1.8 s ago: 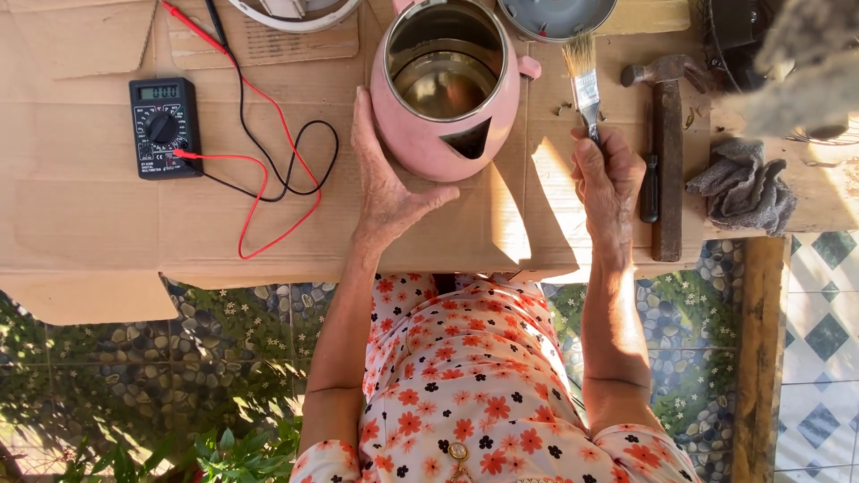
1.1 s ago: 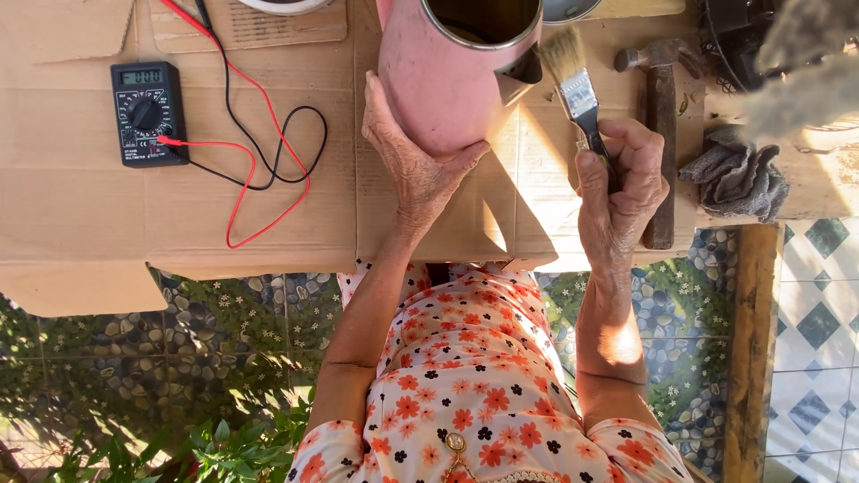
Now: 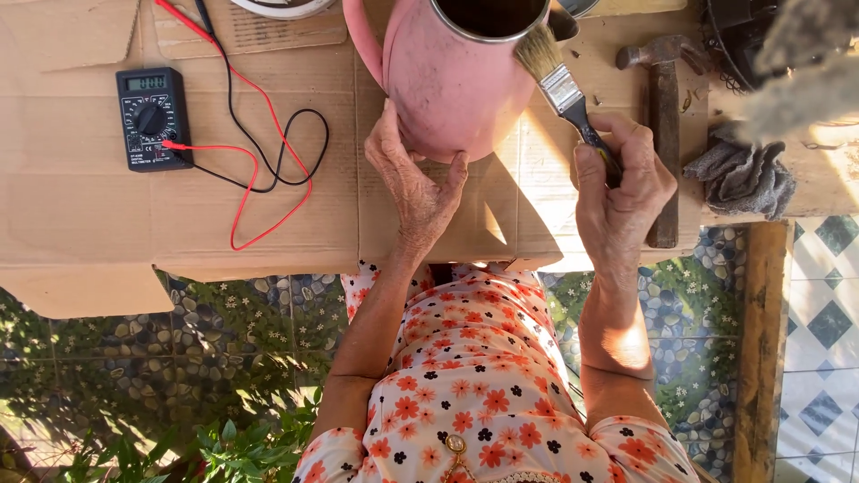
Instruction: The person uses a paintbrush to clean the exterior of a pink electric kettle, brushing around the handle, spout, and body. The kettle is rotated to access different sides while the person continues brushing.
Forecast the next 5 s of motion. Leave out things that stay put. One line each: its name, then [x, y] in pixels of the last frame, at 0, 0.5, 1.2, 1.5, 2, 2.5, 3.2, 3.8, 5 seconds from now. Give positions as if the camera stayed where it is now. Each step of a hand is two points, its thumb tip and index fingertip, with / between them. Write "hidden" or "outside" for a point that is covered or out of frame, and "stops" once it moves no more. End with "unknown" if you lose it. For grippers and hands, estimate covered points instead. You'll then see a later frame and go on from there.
pink electric kettle: [459, 72] [464, 74] [464, 69] [461, 67] [465, 72] [474, 74] [478, 78] [473, 78] [468, 77]
black-handled paintbrush: [566, 98] [602, 99] [592, 91] [575, 95] [599, 94] [508, 112] [510, 150] [526, 182] [550, 152]
left hand: [469, 152]/[388, 99] [462, 161]/[393, 112] [459, 163]/[398, 117] [440, 155]/[367, 118] [369, 101]/[355, 67] [414, 122]/[393, 96] [422, 122]/[403, 100] [418, 128]/[399, 106] [417, 133]/[396, 112]
right hand: [589, 140]/[597, 122] [616, 141]/[621, 127] [609, 134]/[613, 117] [588, 136]/[595, 119] [615, 138]/[620, 120] [519, 163]/[531, 141] [531, 190]/[534, 174] [549, 212]/[549, 194] [572, 187]/[571, 170]

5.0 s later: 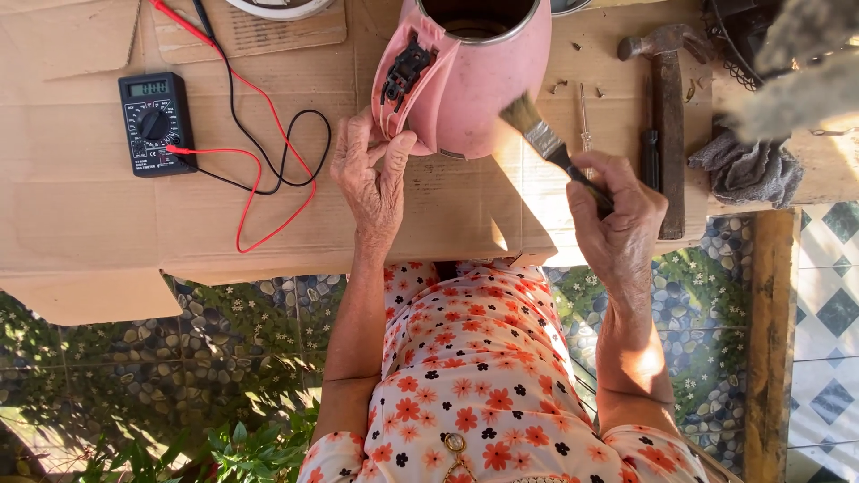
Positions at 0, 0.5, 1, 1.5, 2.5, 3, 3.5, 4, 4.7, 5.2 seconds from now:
pink electric kettle: [467, 74] [468, 74] [467, 73] [468, 74] [462, 75] [477, 76] [492, 76] [490, 75] [490, 71] [481, 63]
black-handled paintbrush: [552, 146] [522, 143] [531, 98] [481, 156] [533, 118] [454, 191] [472, 162] [479, 186] [550, 124] [531, 151]
left hand: [417, 131]/[396, 111] [422, 132]/[395, 107] [406, 126]/[396, 105] [416, 133]/[394, 110] [411, 134]/[384, 110] [376, 146]/[374, 109] [435, 158]/[401, 118] [460, 160]/[427, 120] [433, 145]/[394, 98] [416, 103]/[374, 61]
right hand: [575, 181]/[573, 163] [550, 179]/[547, 161] [551, 148]/[551, 124] [513, 182]/[501, 162] [545, 172]/[552, 147] [482, 209]/[472, 194] [506, 186]/[489, 174] [504, 210]/[491, 200] [566, 167]/[571, 156] [553, 177]/[552, 166]

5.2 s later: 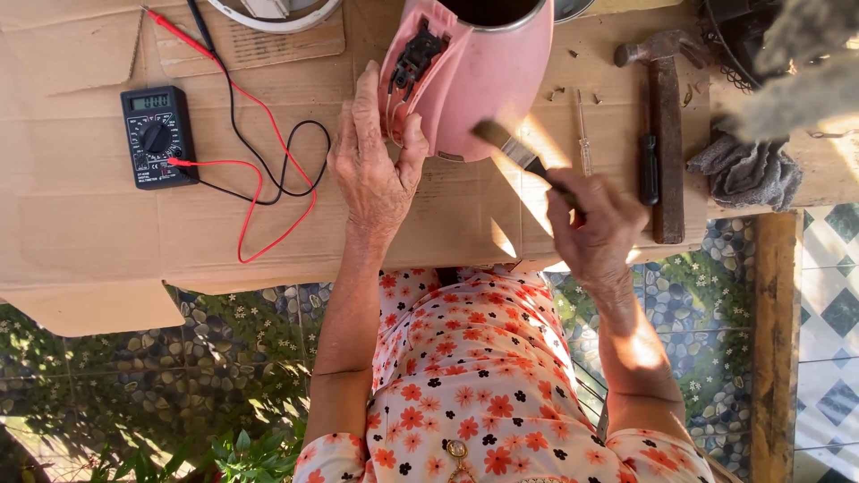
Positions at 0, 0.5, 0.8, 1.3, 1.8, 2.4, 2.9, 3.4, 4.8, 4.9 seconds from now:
pink electric kettle: [476, 75] [468, 74] [479, 72] [468, 63] [467, 67] [458, 75] stops
black-handled paintbrush: [528, 160] [537, 181] [581, 131] [560, 174] [563, 174] [566, 134] [575, 128] [578, 161] [586, 117] [567, 125]
left hand: [413, 115]/[370, 74] [410, 127]/[369, 78] [416, 131]/[378, 77] [407, 145]/[367, 88] [400, 152]/[363, 106] [401, 170]/[365, 114] [403, 172]/[365, 121] [404, 178]/[364, 127] stops
right hand: [551, 185]/[549, 174] [562, 200]/[559, 187] [604, 174]/[608, 157] [586, 193]/[584, 179] [591, 200]/[590, 180] [591, 166]/[591, 148] [606, 159]/[604, 141] [606, 181]/[603, 165] [678, 131]/[646, 138] [645, 130]/[626, 135]

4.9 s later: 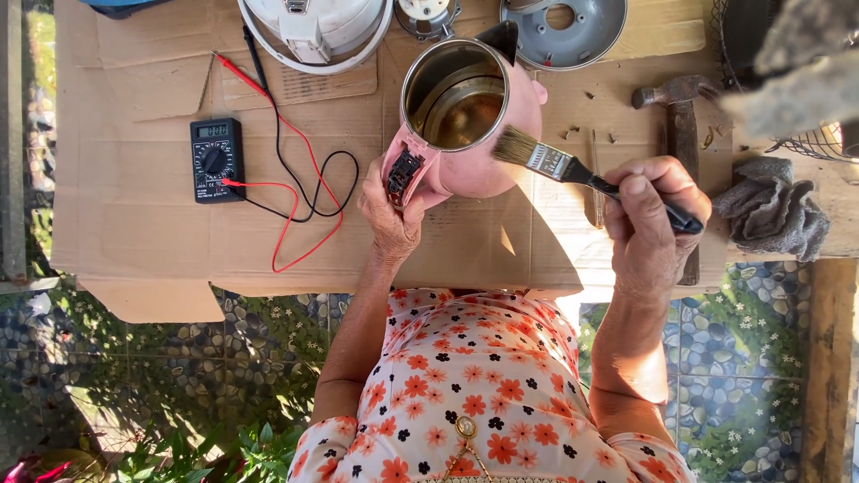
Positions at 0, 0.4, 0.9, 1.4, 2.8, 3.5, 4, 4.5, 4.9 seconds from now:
pink electric kettle: [468, 121] [470, 118] [472, 115] [472, 118] [467, 127] [463, 131] [428, 99] [414, 85] [432, 101]
black-handled paintbrush: [564, 168] [568, 181] [550, 217] [553, 186] [520, 194] [587, 160] [549, 152] [582, 160] [608, 173]
left hand: [416, 200]/[382, 161] [417, 201]/[387, 154] [419, 194]/[387, 147] [423, 201]/[387, 151] [406, 203]/[374, 159] [380, 184]/[363, 148] [317, 113]/[331, 107] [305, 100]/[324, 98] [320, 127]/[349, 125]
right hand: [634, 178]/[620, 180] [617, 190]/[609, 191] [582, 221]/[578, 226] [613, 197]/[602, 200] [581, 193]/[574, 197] [633, 155]/[625, 166] [610, 152]/[603, 163] [628, 164]/[621, 179] [655, 184]/[643, 191]

